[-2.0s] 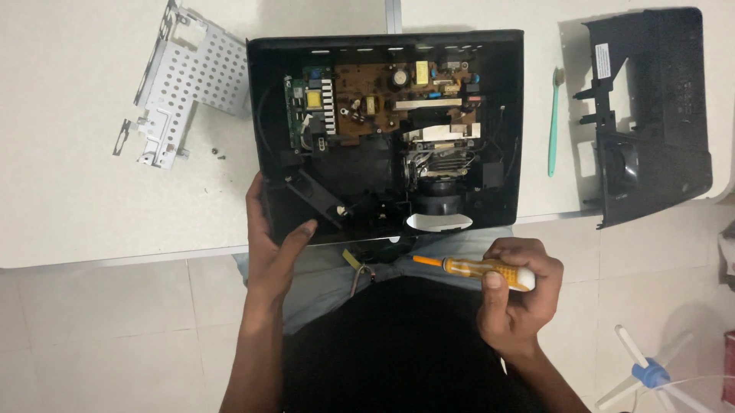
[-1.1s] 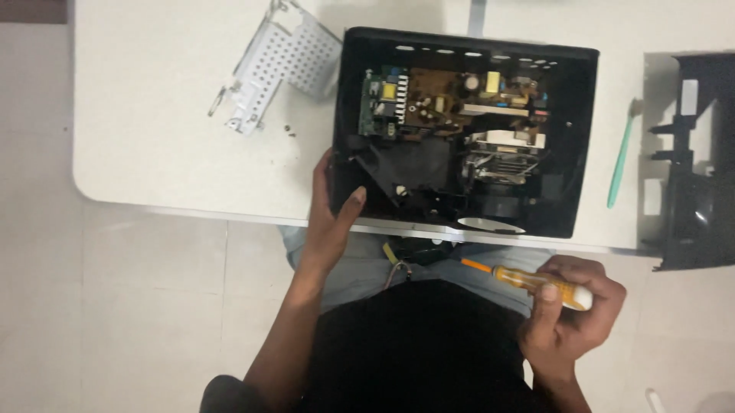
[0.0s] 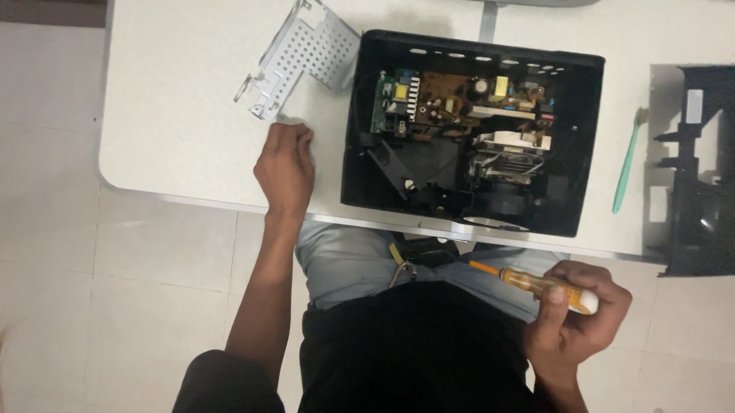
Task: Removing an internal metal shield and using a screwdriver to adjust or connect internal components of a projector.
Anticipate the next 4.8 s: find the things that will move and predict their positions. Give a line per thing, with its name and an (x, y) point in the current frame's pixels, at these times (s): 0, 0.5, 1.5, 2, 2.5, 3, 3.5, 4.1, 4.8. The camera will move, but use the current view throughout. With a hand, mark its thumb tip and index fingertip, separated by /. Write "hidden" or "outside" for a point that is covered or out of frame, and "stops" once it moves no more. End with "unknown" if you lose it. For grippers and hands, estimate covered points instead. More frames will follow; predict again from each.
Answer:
open black projector chassis: (472, 134) (472, 134) (472, 134) (472, 134) (459, 125) (451, 125) stops
orange screwdriver with white cap: (534, 283) (575, 283) (535, 272) (537, 242) (581, 164) (515, 131) (514, 132) (510, 132) (503, 116)
small dark screw: hidden (457, 231) (449, 224) (451, 199) (495, 133) hidden hidden hidden hidden
left hand: (302, 135)/(307, 134) (448, 225)/(455, 216) (437, 218)/(447, 219) (439, 200)/(452, 187) (479, 226)/(481, 202) (470, 219)/(475, 213) (465, 217)/(472, 213) (465, 217)/(471, 212) (458, 220)/(470, 214)
right hand: (560, 287)/(575, 281) (639, 313)/(645, 297) (562, 294)/(586, 283) (577, 264)/(588, 251) (620, 164)/(636, 166) (528, 115)/(541, 116) (531, 113)/(541, 115) (514, 128)/(534, 117) (521, 119)/(524, 86)

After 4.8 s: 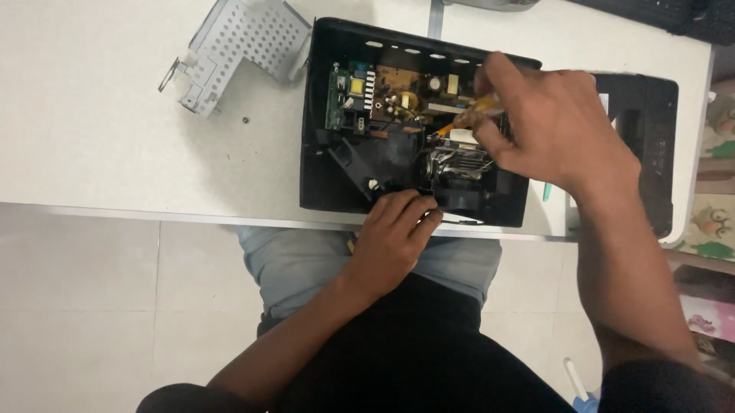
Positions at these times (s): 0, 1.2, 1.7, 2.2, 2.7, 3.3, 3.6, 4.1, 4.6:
right hand: (486, 120)/(487, 89) (475, 123)/(489, 93) (446, 112)/(485, 107) (445, 114)/(493, 94) (466, 121)/(488, 102) (456, 118)/(488, 99) (461, 122)/(486, 102) (469, 120)/(493, 106) (464, 106)/(504, 110)

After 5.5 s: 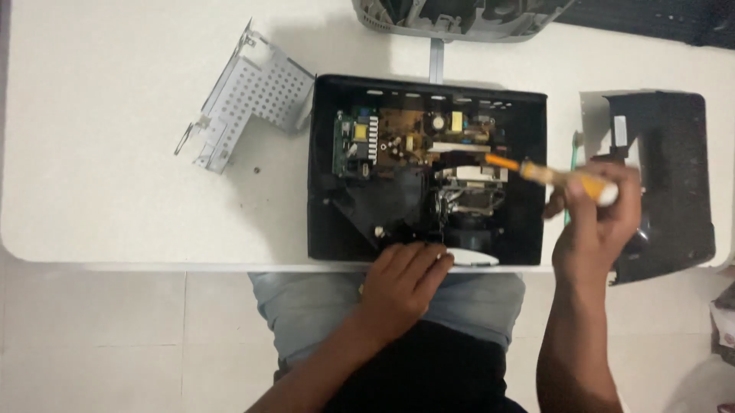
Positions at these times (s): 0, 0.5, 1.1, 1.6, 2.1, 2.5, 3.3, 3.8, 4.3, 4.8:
orange screwdriver with white cap: (542, 174) (536, 199) (538, 201) (536, 199) (545, 198) (561, 204) (559, 183) (569, 151) (559, 126) (569, 118)
right hand: (575, 179)/(586, 179) (568, 203)/(569, 197) (569, 201)/(568, 199) (564, 201)/(569, 199) (569, 203)/(581, 201) (581, 213)/(597, 210) (573, 190)/(587, 189) (589, 139)/(602, 142) (570, 109)/(585, 106) (587, 94)/(589, 97)

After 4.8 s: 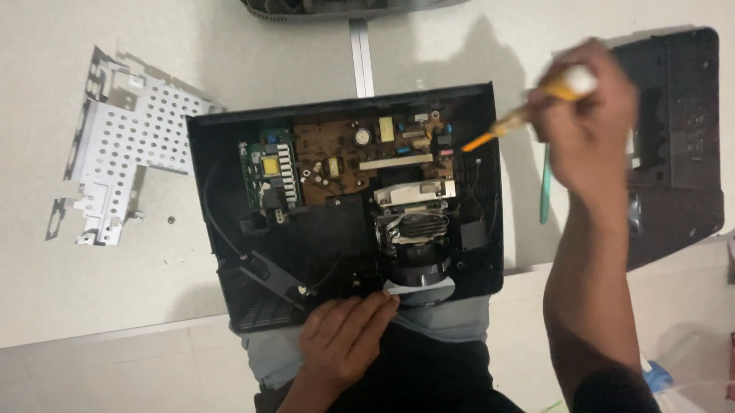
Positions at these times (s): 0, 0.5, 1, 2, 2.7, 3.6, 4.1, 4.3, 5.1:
orange screwdriver with white cap: (519, 117) (544, 157) (514, 132) (512, 117) (484, 132) (485, 144) (491, 142) (506, 138) (523, 140)
right hand: (538, 85)/(542, 88) (573, 149)/(589, 143) (532, 134)/(551, 124) (527, 103)/(551, 102) (502, 121)/(524, 120) (496, 137)/(524, 135) (504, 133)/(533, 128) (530, 124)/(552, 124) (547, 131)/(558, 126)

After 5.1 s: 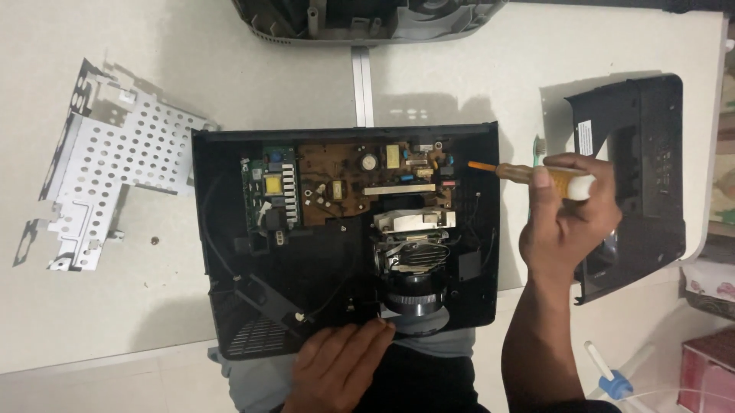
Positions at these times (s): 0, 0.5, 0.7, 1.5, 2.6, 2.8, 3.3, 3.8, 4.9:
orange screwdriver with white cap: (523, 174) (517, 168) (524, 171) (459, 182) (452, 184) (451, 185) (456, 184) (474, 187) (467, 188)
right hand: (546, 168)/(555, 163) (541, 162)/(549, 157) (547, 166)/(557, 159) (465, 188)/(483, 175) (459, 194)/(477, 186) (459, 195)/(479, 186) (469, 189)/(486, 183) (489, 190)/(508, 180) (483, 180)/(497, 178)

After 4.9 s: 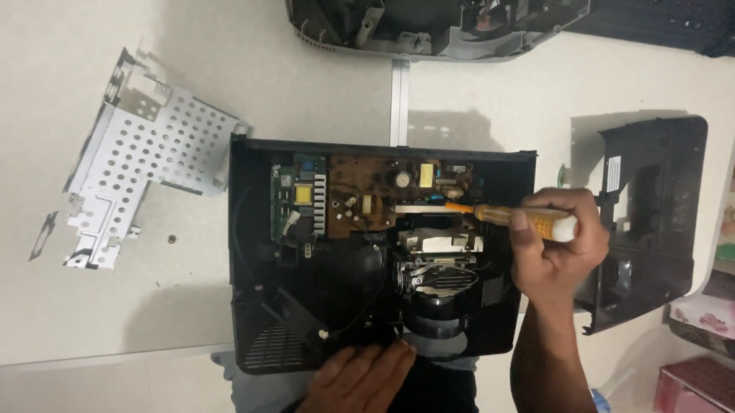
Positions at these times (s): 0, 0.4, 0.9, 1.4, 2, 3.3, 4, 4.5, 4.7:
open black projector chassis: (380, 254) (380, 252) (382, 251) (386, 248) (385, 261) (396, 286) (396, 286) (400, 260) (396, 240)
orange screwdriver with white cap: (503, 216) (492, 232) (543, 217) (473, 226) (491, 314) (450, 393) (373, 390) (364, 380) (367, 375)
left hand: (408, 369)/(413, 354) (410, 369)/(415, 351) (409, 384)/(413, 355) (406, 385)/(417, 355) (409, 366)/(410, 357) outside (293, 404)/outside (257, 255)/(227, 219) (261, 219)/(224, 171)
right hand: (522, 210)/(535, 208) (496, 236)/(515, 238) (571, 223)/(586, 220) (483, 247)/(501, 220) (501, 340)/(520, 315) outside/(448, 371) (357, 401)/(367, 385) (350, 392)/(356, 378) (355, 389)/(358, 371)

